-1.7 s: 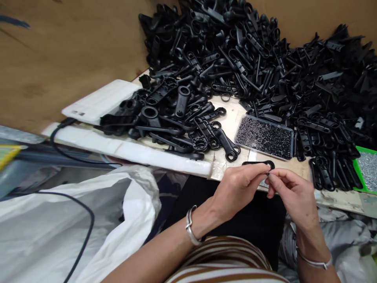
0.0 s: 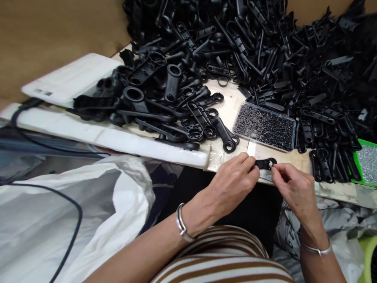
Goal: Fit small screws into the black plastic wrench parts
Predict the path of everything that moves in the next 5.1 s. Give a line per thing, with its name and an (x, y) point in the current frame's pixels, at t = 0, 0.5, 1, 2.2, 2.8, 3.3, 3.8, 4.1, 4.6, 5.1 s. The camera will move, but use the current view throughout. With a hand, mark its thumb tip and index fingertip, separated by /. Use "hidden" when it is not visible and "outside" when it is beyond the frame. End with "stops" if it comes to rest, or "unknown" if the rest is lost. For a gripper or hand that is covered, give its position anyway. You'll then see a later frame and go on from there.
black plastic wrench part: (261, 164) (259, 163) (258, 163) (268, 168) (297, 176) (341, 161) (348, 167) (352, 170) stops
black plastic wrench part: (224, 134) (224, 134) (224, 134) (224, 134) (224, 134) (222, 134) (238, 142) (255, 161) (259, 165) (255, 162)
left hand: (254, 174)/(251, 177) (253, 173)/(252, 175) (253, 173)/(255, 176) (263, 180)/(266, 181) (247, 172)/(259, 168) (224, 138)/(238, 137) (237, 141)/(243, 142) (255, 166)/(259, 163) (259, 172)/(261, 169) (258, 169)/(259, 161)
right hand: (275, 168)/(272, 172) (269, 170)/(267, 174) (270, 167)/(269, 174) (275, 167)/(281, 156) (303, 168)/(302, 151) (350, 153)/(344, 139) unknown

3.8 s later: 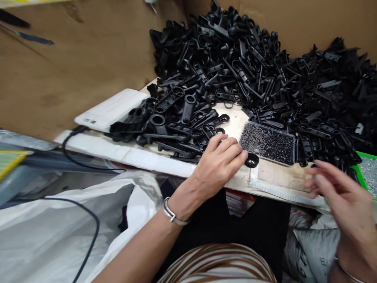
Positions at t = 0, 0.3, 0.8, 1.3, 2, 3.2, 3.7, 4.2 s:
black plastic wrench part: (243, 157) (259, 175) (263, 178) (259, 176) (258, 177) (260, 179) stops
left hand: (243, 157)/(248, 158) (259, 180)/(263, 177) (263, 185)/(265, 182) (262, 183)/(263, 175) (257, 183)/(264, 169) (260, 184)/(263, 175) stops

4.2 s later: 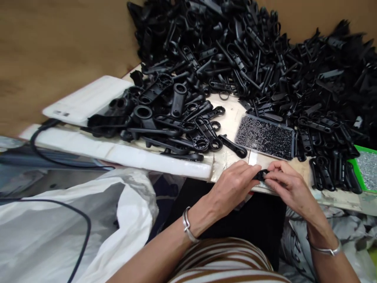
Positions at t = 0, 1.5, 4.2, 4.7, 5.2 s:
left hand: (257, 179)/(260, 172) (258, 136)/(256, 143) unknown
right hand: (268, 179)/(263, 182) (282, 147)/(280, 147) unknown

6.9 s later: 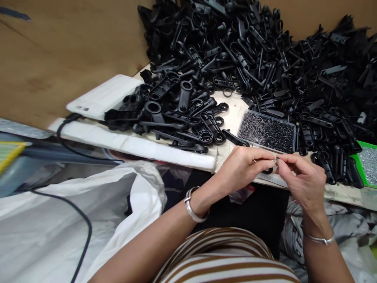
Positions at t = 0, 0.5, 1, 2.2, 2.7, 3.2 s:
black plastic wrench part: (264, 170) (258, 167) (256, 167) (254, 166) (252, 167) (277, 168)
small metal screw: (276, 160) (267, 168) hidden hidden hidden hidden
left hand: (271, 164)/(274, 166) (250, 172)/(255, 171) (251, 173)/(255, 170) (251, 171)/(257, 163) (253, 176)/(256, 167) (262, 170)/(265, 171)
right hand: (281, 161)/(277, 162) (272, 172)/(267, 174) (266, 172)/(263, 179) (264, 169)/(266, 175) (256, 164)/(262, 152) (290, 174)/(292, 162)

